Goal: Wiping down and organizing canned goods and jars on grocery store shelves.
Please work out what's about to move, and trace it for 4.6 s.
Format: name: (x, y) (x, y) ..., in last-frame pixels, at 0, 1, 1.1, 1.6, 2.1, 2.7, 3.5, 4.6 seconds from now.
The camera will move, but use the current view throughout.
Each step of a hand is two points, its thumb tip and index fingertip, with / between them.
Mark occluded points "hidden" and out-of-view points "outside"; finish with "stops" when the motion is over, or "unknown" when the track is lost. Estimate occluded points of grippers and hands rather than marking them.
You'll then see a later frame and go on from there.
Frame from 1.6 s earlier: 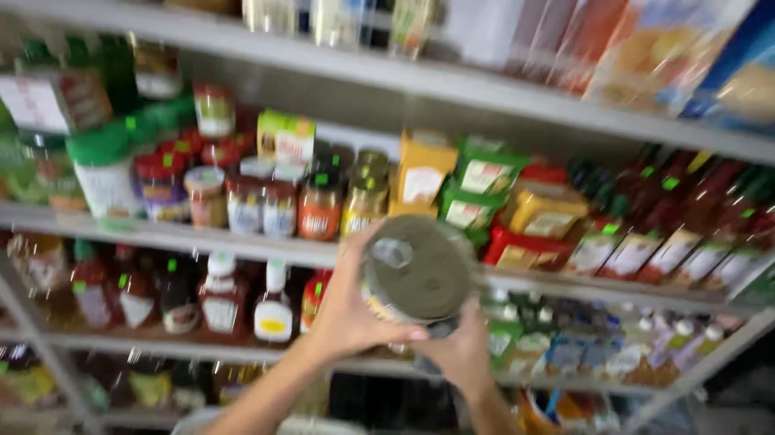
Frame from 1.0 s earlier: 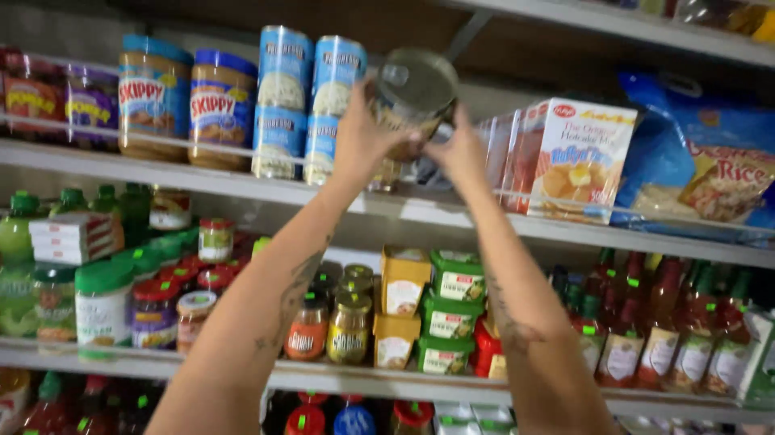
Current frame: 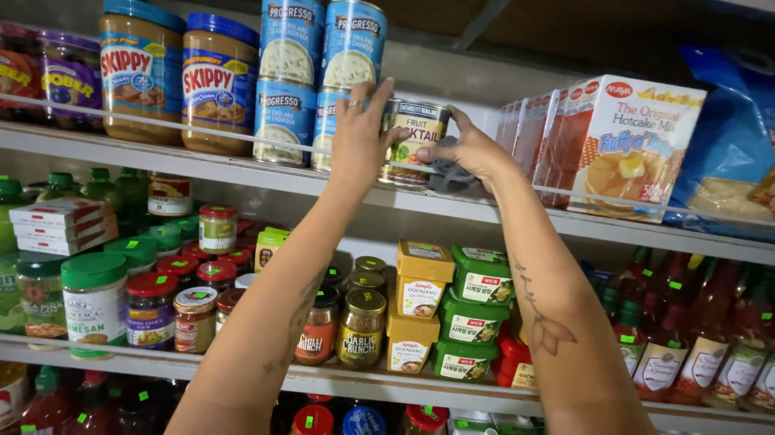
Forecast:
gray cleaning cloth: (452, 172) (456, 177) (456, 178) (460, 183) (378, 414) outside outside outside
left hand: (406, 134)/(391, 82) (405, 140)/(397, 97) (402, 141)/(395, 99) (404, 149)/(392, 108) (361, 419)/(350, 388) outside outside outside
right hand: (418, 156)/(443, 109) (420, 162)/(438, 109) (419, 163)/(438, 112) (432, 165)/(456, 125) (349, 427)/(360, 400) outside outside outside

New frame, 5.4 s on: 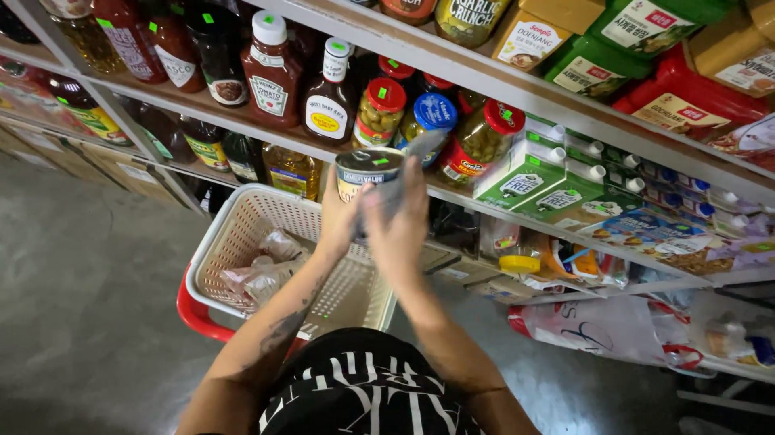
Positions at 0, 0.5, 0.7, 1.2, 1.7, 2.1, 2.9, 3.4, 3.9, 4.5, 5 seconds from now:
fruit cocktail can: (366, 187) (407, 187) (385, 179) (380, 195) (392, 178) (393, 201) (388, 179) (387, 200) (387, 202) (385, 202) (384, 197)
gray cleaning cloth: (406, 175) (437, 215) (400, 206) (402, 207) (416, 209) (433, 207) (420, 213) (426, 197) (427, 217) (415, 207) (417, 213)
left hand: (371, 187)/(355, 162) (402, 198)/(373, 145) (394, 187)/(366, 152) (372, 187)/(366, 163) (406, 180)/(368, 141) (380, 184)/(383, 159) (399, 183)/(354, 136) (384, 187)/(373, 163) (378, 191)/(379, 162) (387, 191)/(374, 164) (373, 181)/(373, 159)
right hand: (391, 186)/(409, 166) (449, 186)/(429, 172) (403, 192)/(425, 170) (418, 191)/(422, 170) (438, 187)/(420, 179) (436, 179)/(427, 161) (437, 188)/(417, 173) (440, 170)/(413, 162) (437, 186)/(408, 174) (428, 174)/(417, 171) (426, 188)/(413, 182)

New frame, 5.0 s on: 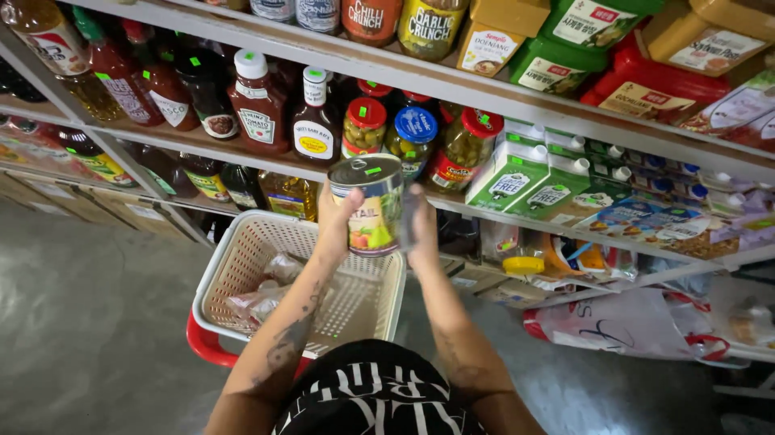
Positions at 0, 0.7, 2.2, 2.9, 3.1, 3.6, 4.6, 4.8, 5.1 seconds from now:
fruit cocktail can: (368, 205) (375, 216) (370, 213) (372, 198) (382, 211) (381, 215) (360, 196) (373, 204) (355, 185)
gray cleaning cloth: (406, 217) (414, 191) (398, 197) (386, 222) (424, 202) (423, 209) (387, 185) (400, 171) (389, 184)
left hand: (355, 191)/(354, 170) (351, 201)/(360, 177) (359, 185)/(357, 170) (378, 196)/(357, 165) (370, 198)/(365, 174) (356, 197)/(368, 179) (365, 184)/(356, 168) (363, 183)/(364, 164) (356, 175)/(357, 164)
right hand: (411, 192)/(398, 187) (419, 158)/(387, 160) (408, 183)/(398, 172) (397, 202)/(417, 173) (432, 169)/(404, 160) (425, 179)/(403, 166) (359, 204)/(399, 159) (391, 172)/(412, 136) (348, 205)/(392, 158)

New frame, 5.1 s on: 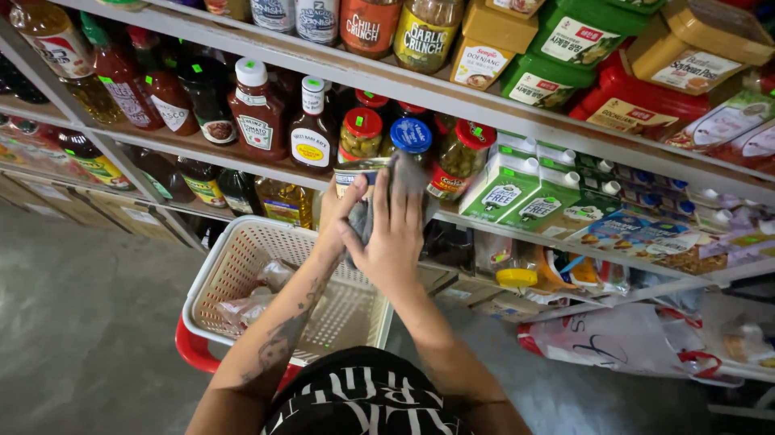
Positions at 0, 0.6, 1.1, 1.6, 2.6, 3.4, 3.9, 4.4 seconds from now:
fruit cocktail can: (360, 193) (370, 204) (379, 189) outside hidden hidden hidden hidden
gray cleaning cloth: (394, 193) (395, 213) (407, 225) (624, 105) outside outside outside outside
left hand: (361, 183)/(362, 173) (352, 183)/(362, 175) (386, 185)/(364, 153) outside unknown
right hand: (353, 212)/(397, 167) (394, 203)/(406, 176) (409, 211)/(428, 170) (612, 38)/outside unknown

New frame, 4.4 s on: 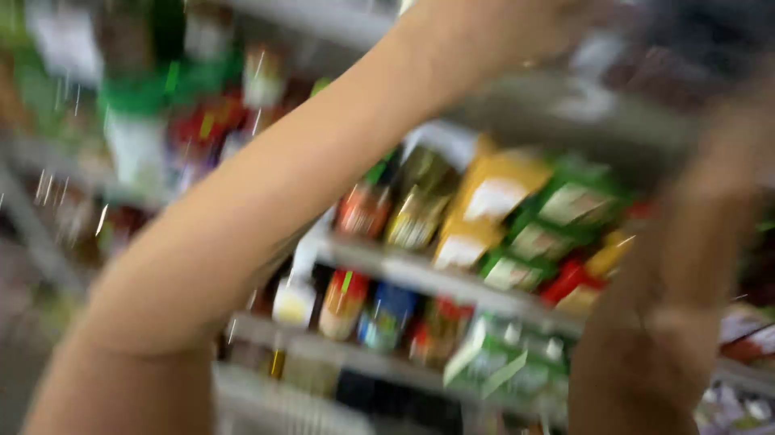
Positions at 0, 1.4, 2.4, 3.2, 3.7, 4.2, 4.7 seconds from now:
gray cleaning cloth: (702, 42) outside (308, 398) (368, 369) (319, 394) (389, 428) (411, 387)
nata de coco jar with yellow lid: hidden hidden (231, 397) (271, 376) (314, 420) (305, 392) (315, 402)
clear plastic packet with pink print: hidden (214, 391) outside stops
right hand: (542, 69)/(543, 73) (282, 420)/(279, 416) (326, 391)/(317, 390) (404, 353)/(390, 338) (356, 366)/(352, 333) (383, 398)/(388, 376) (417, 377)/(414, 360)

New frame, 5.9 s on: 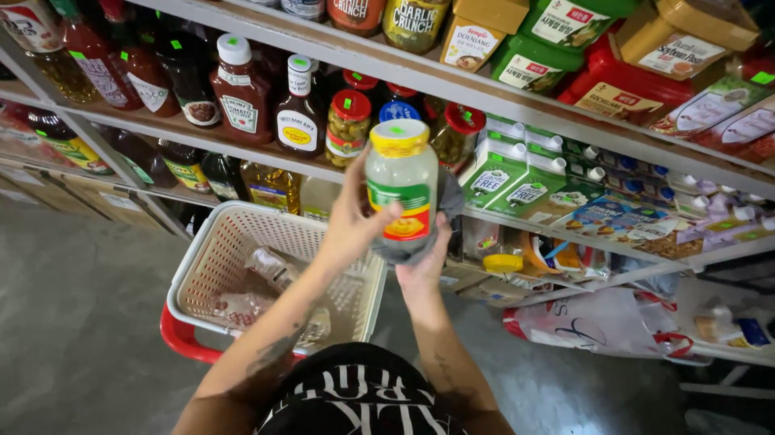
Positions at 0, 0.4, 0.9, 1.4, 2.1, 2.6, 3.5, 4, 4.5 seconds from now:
gray cleaning cloth: (438, 217) (382, 183) (374, 179) (406, 240) (377, 197) (390, 187) (420, 149) (426, 198) (417, 211)
nata de coco jar with yellow lid: (401, 191) (377, 219) (374, 222) (362, 199) (377, 200) (367, 198) (384, 201) (373, 188) (375, 192)
left hand: (393, 198)/(368, 153) (375, 201)/(372, 179) (367, 205)/(371, 174) (329, 185)/(360, 180) (382, 199)/(361, 167) (364, 190)/(350, 168) (366, 183)/(370, 169) (350, 171)/(378, 167) (334, 168)/(369, 157)
right hand: (443, 218)/(425, 197) (396, 187)/(404, 145) (373, 199)/(384, 156) (418, 233)/(403, 217) (387, 220)/(399, 180) (380, 217)/(390, 185) (420, 166)/(421, 140) (400, 224)/(400, 195) (424, 197)/(409, 179)

